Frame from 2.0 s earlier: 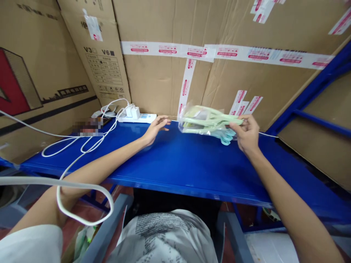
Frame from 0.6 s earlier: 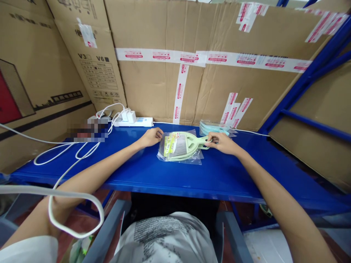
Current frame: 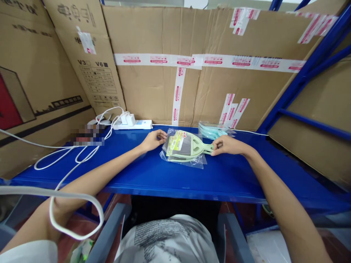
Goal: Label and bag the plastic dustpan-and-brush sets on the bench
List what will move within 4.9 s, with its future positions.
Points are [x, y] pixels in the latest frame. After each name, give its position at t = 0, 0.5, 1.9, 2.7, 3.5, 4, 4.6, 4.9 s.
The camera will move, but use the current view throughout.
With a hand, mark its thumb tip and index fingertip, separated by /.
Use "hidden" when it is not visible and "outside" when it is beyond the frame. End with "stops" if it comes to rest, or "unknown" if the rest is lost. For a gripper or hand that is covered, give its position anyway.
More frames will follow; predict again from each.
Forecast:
yellow-green label cards: [177, 142] [177, 140] [153, 135] [175, 140] [183, 148] [230, 167] stops
left hand: [166, 141]/[167, 136] [170, 133]/[168, 134] [151, 136]/[153, 130] [171, 137]/[174, 133] [176, 143]/[180, 140] [169, 140]/[170, 138] stops
right hand: [210, 156]/[216, 154] [210, 157]/[216, 155] [205, 154]/[210, 153] [195, 143]/[192, 127] [200, 143]/[196, 136] [231, 155]/[226, 155] [227, 153]/[228, 151] [244, 132]/[247, 128]

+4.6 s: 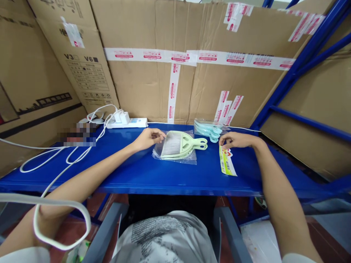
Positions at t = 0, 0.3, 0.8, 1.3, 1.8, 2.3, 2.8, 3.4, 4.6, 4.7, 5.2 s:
green plastic dustpans: [179, 152] [179, 152] [179, 152] [179, 152] [179, 152] [179, 152] [179, 152] [178, 152] [176, 151] [176, 150] [174, 143]
green hand brushes: [182, 144] [182, 144] [182, 144] [182, 144] [182, 144] [182, 144] [182, 144] [178, 143] [177, 144] [175, 143] [169, 134]
clear plastic bags: [175, 148] [175, 148] [175, 148] [175, 148] [175, 148] [175, 148] [175, 148] [175, 148] [169, 149] [169, 147] [169, 138]
left hand: [164, 140]/[166, 138] [164, 138]/[165, 136] [164, 138]/[165, 137] [164, 138]/[165, 136] [150, 139]/[155, 131] [150, 139]/[157, 132] [158, 137]/[159, 131] [160, 135]/[164, 130] [167, 134]/[160, 143] [167, 134]/[160, 142] [162, 137]/[159, 135]
right hand: [222, 149]/[223, 148] [238, 128]/[241, 124] [233, 139]/[237, 128] [225, 141]/[226, 132] [215, 141]/[215, 135] [210, 141]/[208, 137] [203, 140]/[204, 139] [195, 145]/[192, 140] [186, 135]/[189, 143] [183, 134]/[186, 138] [187, 123]/[188, 124]

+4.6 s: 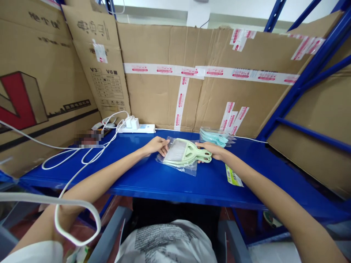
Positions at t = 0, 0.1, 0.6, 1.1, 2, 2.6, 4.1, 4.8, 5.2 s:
green plastic dustpans: [182, 159] [182, 158] [181, 150] [183, 141] [172, 136] [180, 152] [179, 155] stops
green hand brushes: [185, 151] [185, 150] [182, 142] [179, 134] [167, 132] [181, 146] stops
clear plastic bags: [178, 156] [179, 154] [181, 146] [182, 138] [181, 106] [209, 119] [138, 147] [134, 144] [131, 146]
left hand: [174, 141]/[167, 149] [174, 141]/[166, 149] [169, 143]/[166, 141] [167, 141]/[163, 136] [168, 135]/[167, 131] [176, 144]/[172, 137] [145, 159]/[154, 148] [136, 153]/[146, 146] [146, 151]/[150, 136]
right hand: [192, 143]/[195, 151] [189, 142]/[192, 146] [193, 131]/[194, 132] [186, 119]/[186, 118] [189, 87]/[191, 89] [223, 103]/[227, 99] [189, 157]/[184, 154] stops

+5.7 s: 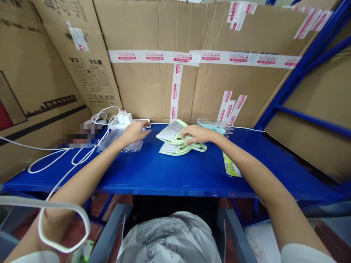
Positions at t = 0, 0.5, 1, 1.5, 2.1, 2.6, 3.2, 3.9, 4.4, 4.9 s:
green plastic dustpans: [177, 150] [177, 150] [177, 150] [177, 150] [168, 134] [172, 135] [171, 133] [171, 133] [168, 131] [164, 126]
green hand brushes: [175, 133] [177, 135] [179, 143] [176, 144] [169, 118] [177, 112] [187, 129] stops
left hand: [150, 130]/[150, 127] [153, 130]/[155, 128] [154, 131]/[156, 130] [154, 131]/[156, 131] [153, 131]/[155, 132] [161, 138]/[166, 135] [159, 135]/[165, 136] [177, 150]/[173, 143] [172, 148]/[169, 144] [170, 141]/[167, 136]
right hand: [185, 145]/[184, 141] [184, 142]/[186, 138] [192, 151]/[183, 149] [190, 157]/[187, 152] [181, 136]/[183, 132] [182, 125]/[185, 124] [190, 136]/[189, 132] stops

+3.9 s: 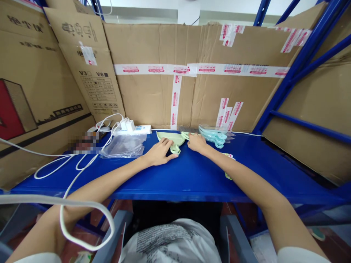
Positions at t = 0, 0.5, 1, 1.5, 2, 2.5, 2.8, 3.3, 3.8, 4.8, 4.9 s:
green plastic dustpans: [171, 139] [169, 137] [164, 133] [167, 135] [166, 135] stops
left hand: [177, 155]/[173, 148] [173, 153]/[169, 150] [170, 146]/[168, 142] [167, 146]/[167, 143] [167, 146]/[165, 148] [164, 144]/[162, 143] stops
right hand: [189, 142]/[190, 137] [190, 142]/[191, 139] [190, 141]/[190, 139] [189, 142]/[189, 138] [189, 142]/[189, 138] [189, 142]/[189, 138] [185, 145]/[184, 135] [183, 147]/[182, 142] [181, 146]/[182, 146] [187, 147]/[184, 146] [186, 147]/[182, 144]

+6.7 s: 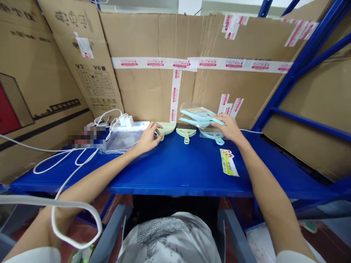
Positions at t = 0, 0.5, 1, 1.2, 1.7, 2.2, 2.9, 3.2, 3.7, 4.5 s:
bagged blue dustpan-and-brush sets: [200, 117] [184, 132] [185, 131] [185, 131] [184, 134] [190, 136] [189, 139] [188, 140] [191, 136] [189, 137]
left hand: [162, 134]/[163, 129] [165, 136]/[166, 128] [165, 136]/[165, 133] [165, 137]/[166, 132] [165, 141]/[168, 139] [163, 137]/[164, 133] [164, 142]/[176, 133] [165, 139]/[173, 138] [167, 143]/[174, 133] [166, 140]/[172, 135]
right hand: [212, 123]/[209, 118] [200, 133]/[195, 125] [203, 131]/[198, 123] [203, 131]/[198, 123] [202, 133]/[197, 125] [208, 133]/[203, 125] [205, 135]/[200, 128] [205, 136]/[200, 128] [207, 133]/[203, 126] [204, 133]/[200, 128]

